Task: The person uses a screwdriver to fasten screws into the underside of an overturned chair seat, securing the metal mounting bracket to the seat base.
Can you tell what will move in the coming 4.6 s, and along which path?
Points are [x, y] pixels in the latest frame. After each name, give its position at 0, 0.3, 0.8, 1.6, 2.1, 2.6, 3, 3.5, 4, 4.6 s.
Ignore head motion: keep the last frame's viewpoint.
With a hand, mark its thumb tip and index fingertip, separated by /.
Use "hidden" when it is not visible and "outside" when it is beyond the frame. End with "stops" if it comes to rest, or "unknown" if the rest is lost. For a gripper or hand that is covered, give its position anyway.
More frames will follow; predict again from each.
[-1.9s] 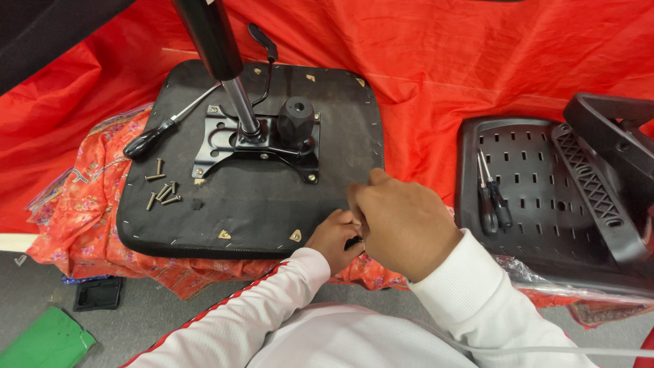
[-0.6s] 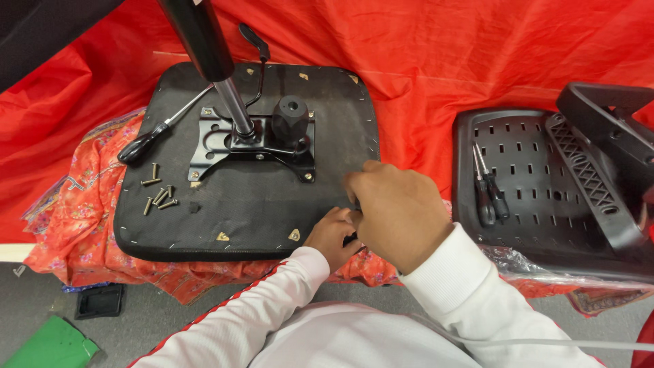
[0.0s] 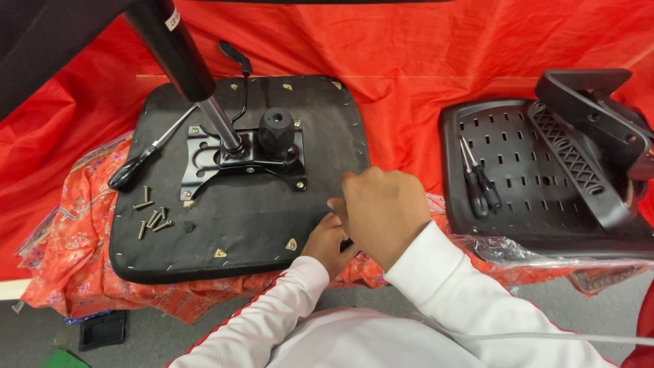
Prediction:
left hand: [362, 246]/[362, 235] [358, 244]/[350, 238] [357, 245]/[348, 239] [358, 243]/[358, 228] [358, 246]/[348, 241] [358, 246]/[355, 239] [356, 245]/[352, 238] [356, 245]/[349, 237] [357, 246]/[351, 239] [353, 247]/[353, 231]
right hand: [333, 207]/[362, 203] [349, 218]/[354, 201] [351, 228]/[347, 208] [331, 199]/[360, 202] [343, 201]/[368, 199] [362, 213]/[368, 197] [349, 218]/[354, 205] [345, 216]/[351, 201] [344, 225]/[354, 207] [347, 220]/[350, 201]

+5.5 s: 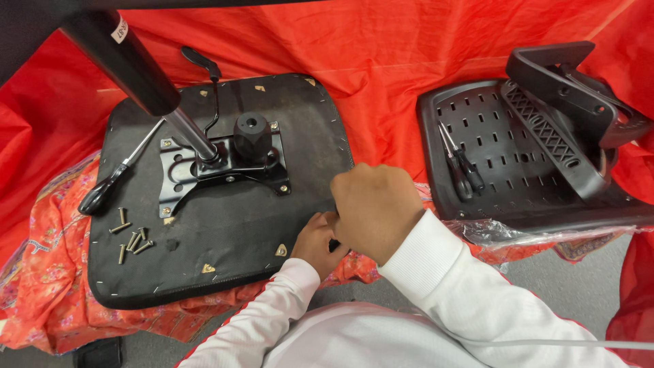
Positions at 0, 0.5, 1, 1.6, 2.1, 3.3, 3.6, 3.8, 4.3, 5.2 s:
black-handled screwdriver: hidden [352, 232] [348, 233] hidden hidden hidden hidden hidden hidden [347, 205]
left hand: [351, 243]/[346, 236] [354, 243]/[351, 236] [355, 243]/[353, 236] [355, 245]/[350, 239] [355, 244]/[350, 236] [348, 249]/[335, 220] stops
right hand: [335, 219]/[355, 205] [328, 199]/[362, 200] [324, 200]/[351, 188] [330, 207]/[357, 198] [334, 203]/[354, 195] [343, 212]/[350, 183] [331, 218]/[350, 203] [350, 220]/[348, 190] [345, 217]/[345, 191] [346, 216]/[352, 190]

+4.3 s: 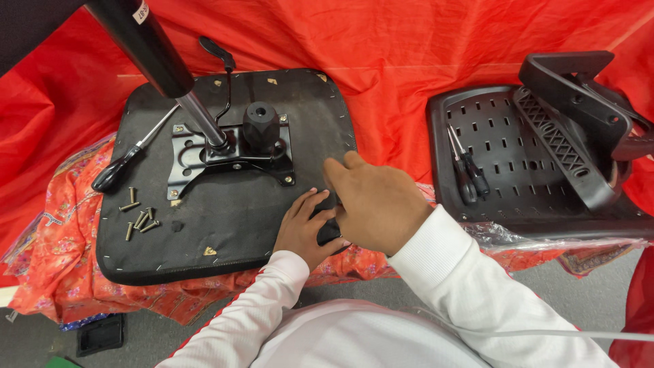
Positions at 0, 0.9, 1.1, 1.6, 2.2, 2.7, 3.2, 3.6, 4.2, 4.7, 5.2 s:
left hand: [344, 243]/[332, 215] [342, 236]/[334, 215] [343, 237]/[335, 216] [342, 240]/[339, 230] stops
right hand: [339, 210]/[341, 184] [341, 208]/[348, 183] [327, 198]/[338, 185] [332, 204]/[351, 195] [330, 218]/[343, 187] [339, 216]/[347, 199] [325, 213]/[346, 198] [338, 211]/[353, 198] [330, 218]/[354, 192] [332, 216]/[345, 195] [334, 210]/[333, 189]

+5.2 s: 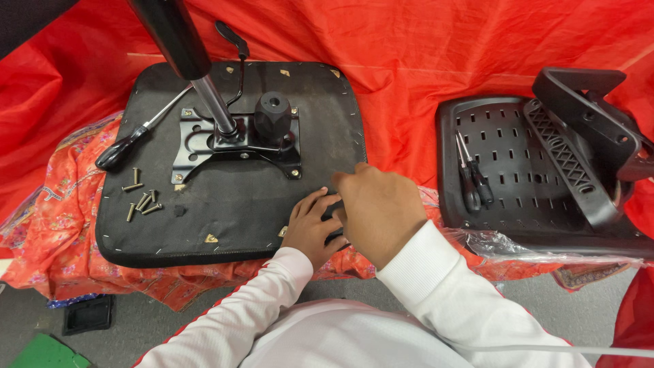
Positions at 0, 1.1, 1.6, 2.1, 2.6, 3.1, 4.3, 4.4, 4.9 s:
right hand: [343, 205]/[343, 184] [333, 195]/[349, 191] [340, 200]/[369, 190] [341, 201]/[360, 176] [341, 205]/[363, 188] [344, 199]/[367, 190] [343, 196]/[370, 180] [346, 197]/[370, 187] [339, 202]/[353, 185]

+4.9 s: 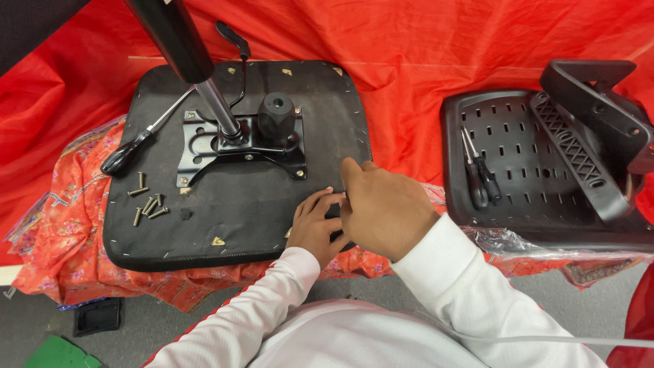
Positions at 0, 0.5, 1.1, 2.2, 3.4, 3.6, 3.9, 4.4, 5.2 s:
black-handled screwdriver: hidden hidden [358, 191] [362, 188] [352, 198] [350, 196] [347, 193] [355, 201] [368, 214]
left hand: [351, 235]/[344, 232] [352, 237]/[350, 230] [354, 237]/[350, 229] [354, 237]/[351, 228] [351, 236]/[348, 229] [353, 236]/[350, 226] [350, 235]/[350, 225] [357, 235]/[353, 220] [356, 239]/[343, 197]
right hand: [343, 202]/[357, 184] [339, 200]/[361, 184] [341, 201]/[373, 192] [346, 194]/[370, 185] [350, 203]/[349, 188] [341, 194]/[363, 184] [348, 200]/[354, 181] [340, 182]/[362, 186] [369, 194]/[373, 193]

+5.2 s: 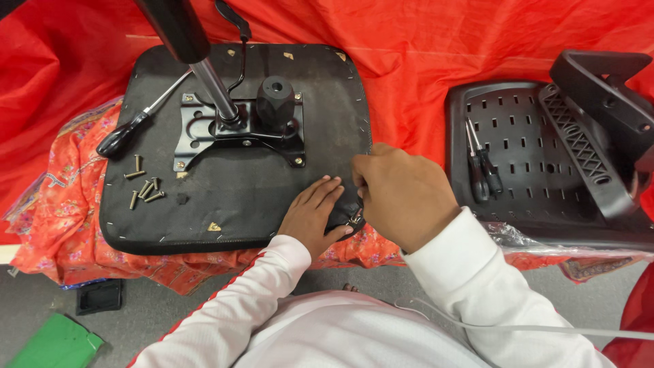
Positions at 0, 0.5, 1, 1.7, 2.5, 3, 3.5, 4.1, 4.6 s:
black-handled screwdriver: [361, 204] [363, 204] [365, 204] [365, 185] [365, 189] [346, 187] [355, 191] [366, 197] [349, 218]
left hand: [349, 231]/[338, 188] [347, 230]/[326, 179] [349, 233]/[331, 179] [348, 232]/[330, 179] [350, 223]/[346, 215] stops
right hand: [363, 185]/[368, 184] [359, 205]/[362, 196] [366, 211]/[366, 204] [352, 184]/[379, 182] [346, 194]/[366, 181] [336, 186]/[354, 180] [347, 198]/[373, 194] [348, 207]/[370, 185] [343, 195]/[366, 187]

